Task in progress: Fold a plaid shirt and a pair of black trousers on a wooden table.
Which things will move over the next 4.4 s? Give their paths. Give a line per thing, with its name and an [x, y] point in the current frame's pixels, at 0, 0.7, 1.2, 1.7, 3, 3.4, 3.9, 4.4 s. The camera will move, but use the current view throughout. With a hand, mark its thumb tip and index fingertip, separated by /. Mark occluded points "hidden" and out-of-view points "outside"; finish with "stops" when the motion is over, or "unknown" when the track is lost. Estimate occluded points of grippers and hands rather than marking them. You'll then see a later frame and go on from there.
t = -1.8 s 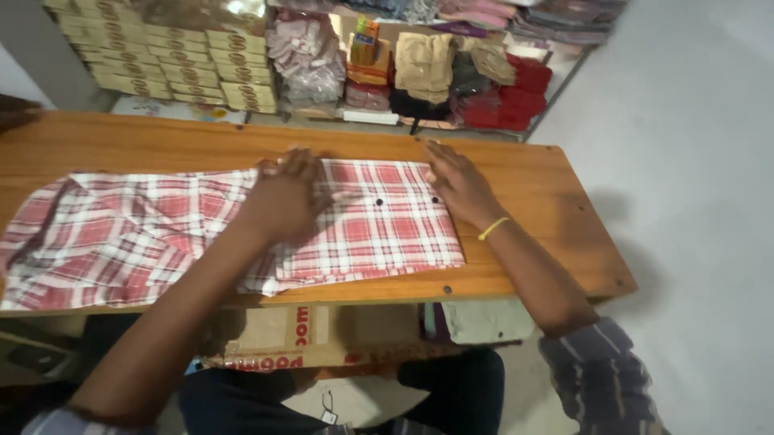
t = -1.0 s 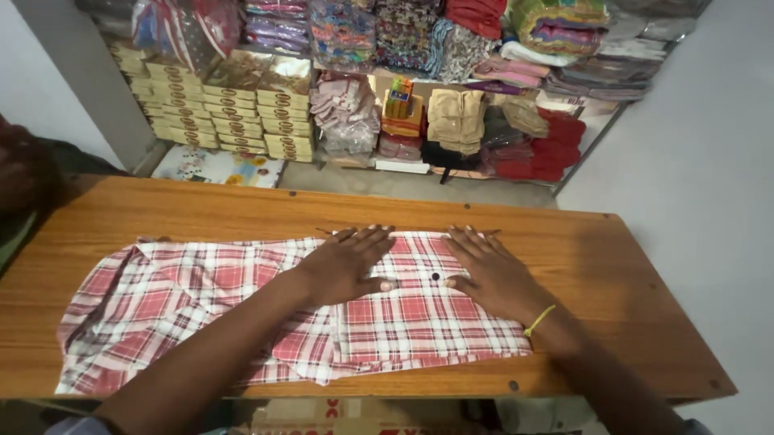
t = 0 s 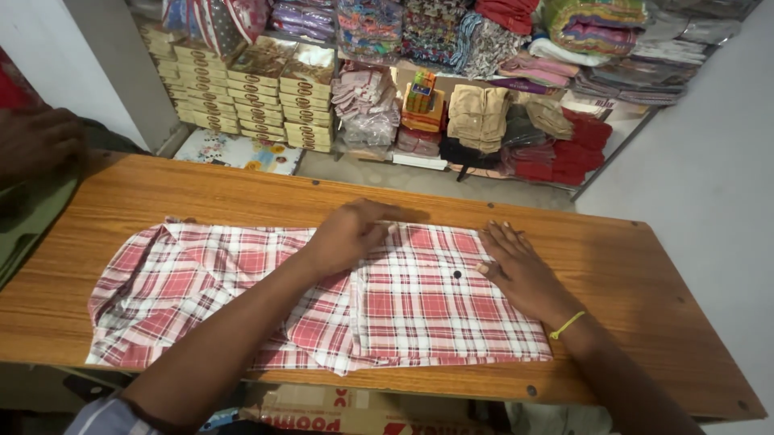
left hand: [390, 228]/[401, 212] [381, 238]/[382, 229] [382, 229]/[388, 222] [408, 282]/[416, 233] [412, 273]/[423, 234] [399, 273]/[410, 231] stops

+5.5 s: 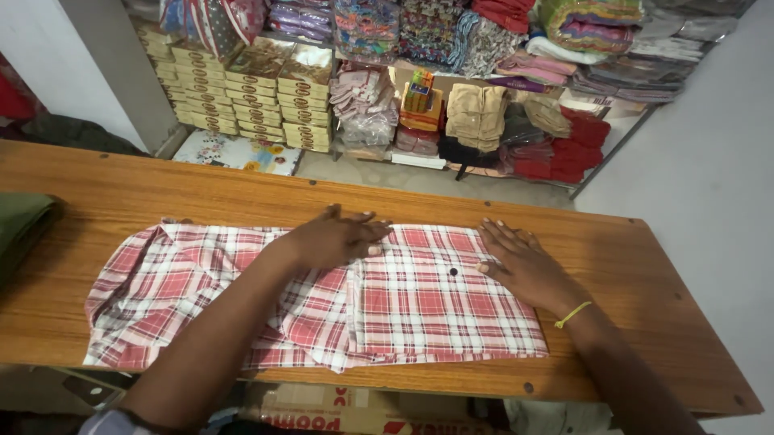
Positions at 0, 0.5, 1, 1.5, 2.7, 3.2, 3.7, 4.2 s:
red and white plaid shirt: [322, 295] [322, 295] [322, 295] [322, 295] [322, 295] [327, 283] [330, 285] [420, 284]
left hand: [377, 252]/[387, 231] [372, 247]/[386, 225] [375, 249]/[387, 224] [370, 249]/[387, 222] [365, 247]/[378, 220] [368, 243]/[383, 217] [367, 244]/[382, 218] [354, 222]/[365, 204]
right hand: [481, 267]/[482, 229] [481, 265]/[483, 228] [483, 263]/[483, 226] [491, 259]/[504, 214] [490, 371]/[505, 311] [494, 273]/[506, 261] [517, 276]/[511, 238] [597, 275]/[582, 252]

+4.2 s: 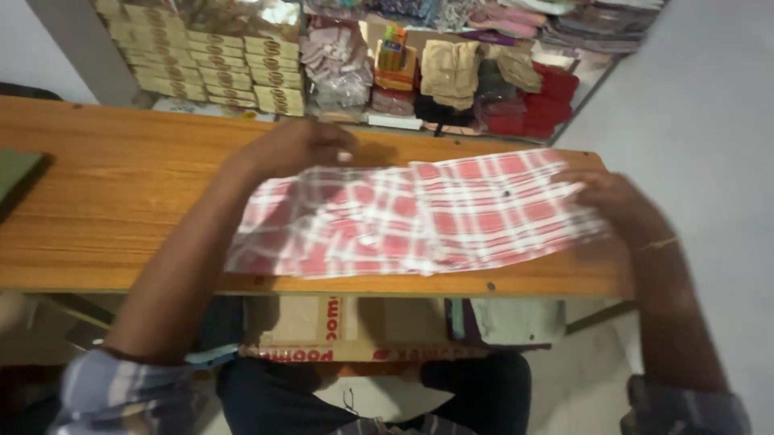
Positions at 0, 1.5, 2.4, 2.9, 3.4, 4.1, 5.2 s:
left hand: [347, 157]/[355, 141] [363, 179]/[341, 141] [379, 188]/[390, 166] stops
right hand: [568, 200]/[555, 182] [487, 285]/[483, 242] [362, 308]/[367, 242] [358, 323]/[368, 247] [342, 290]/[355, 223] [382, 281]/[393, 217] [421, 250]/[420, 209]

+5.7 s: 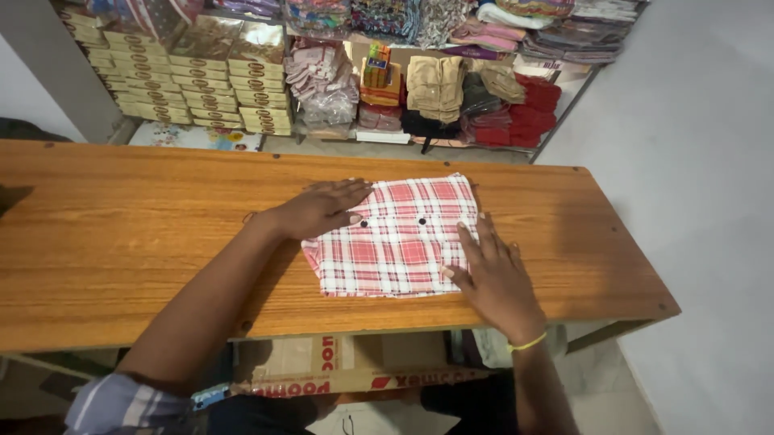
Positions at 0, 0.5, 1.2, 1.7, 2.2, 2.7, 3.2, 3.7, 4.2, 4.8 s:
left hand: [356, 219]/[369, 189] [361, 205]/[370, 181] [360, 210]/[365, 177] [371, 198]/[377, 180] [371, 212]/[376, 181] [360, 196]/[367, 175] [351, 194]/[361, 161] [344, 190]/[351, 161] [350, 207]/[357, 173] [347, 193]/[352, 165]
right hand: [447, 269]/[463, 225] [382, 208]/[376, 176] [402, 197]/[404, 169] [403, 206]/[394, 173] [398, 212]/[386, 183] [414, 187]/[414, 165] [419, 179]/[420, 160] [429, 161]/[430, 155] [433, 170]/[430, 168] [431, 175]/[434, 154]

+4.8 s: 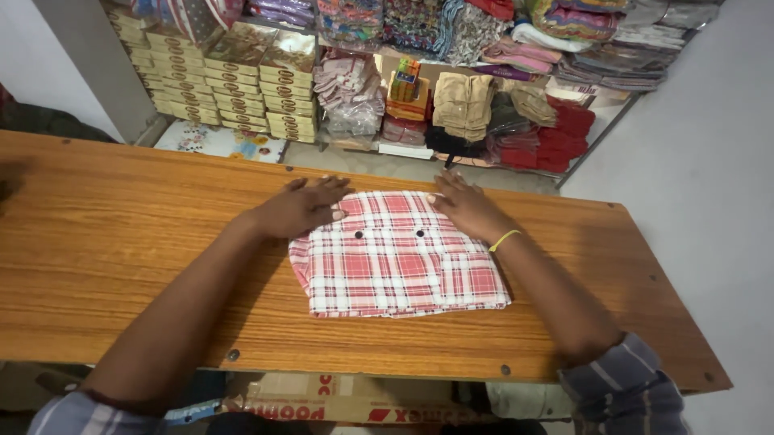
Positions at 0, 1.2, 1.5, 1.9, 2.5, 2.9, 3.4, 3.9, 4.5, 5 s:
red and white plaid shirt: [400, 254] [356, 279] [371, 261] [374, 180] [390, 282] [371, 273] [377, 256] stops
yellow hang tag: hidden hidden hidden [407, 117] [337, 292] [337, 292] [377, 241] [401, 255] [405, 240] [404, 239]
left hand: [342, 212]/[350, 182] [324, 208]/[329, 196] [319, 205]/[329, 197] [321, 203]/[329, 204] [318, 200]/[321, 205] [319, 194]/[323, 182] [320, 199]/[330, 191] [323, 199]/[332, 191] [315, 197]/[328, 186] [314, 195]/[327, 185]
right hand: [435, 197]/[440, 174] [433, 242]/[415, 203] [447, 223]/[430, 199] [452, 213]/[439, 199] [414, 350]/[414, 293] [402, 291]/[392, 273] [380, 247]/[375, 234] [390, 246]/[389, 228] [395, 247]/[404, 216] [393, 258]/[402, 226]

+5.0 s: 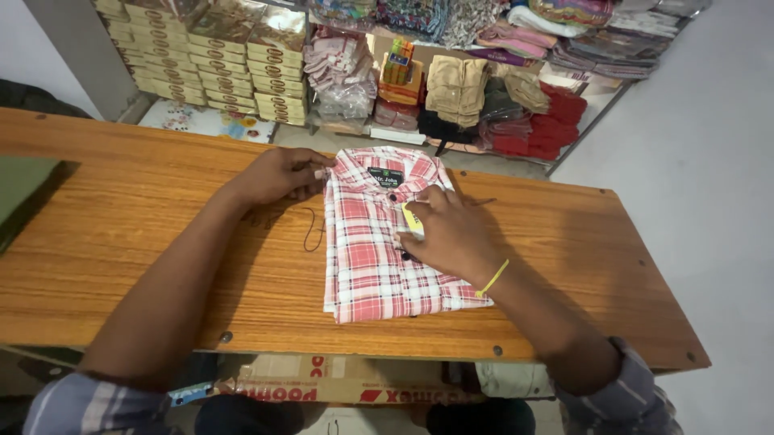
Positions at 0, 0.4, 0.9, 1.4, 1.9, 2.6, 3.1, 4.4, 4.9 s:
yellow hang tag: [414, 220] [409, 214] [416, 202] [399, 199] [405, 198] [403, 198] stops
right hand: [403, 239]/[411, 207] [395, 229]/[407, 193] [404, 204]/[418, 183] [398, 226]/[406, 189] [405, 220]/[407, 189] [406, 219]/[410, 189] [406, 217]/[406, 190] [404, 221]/[402, 185] [402, 220]/[404, 183]

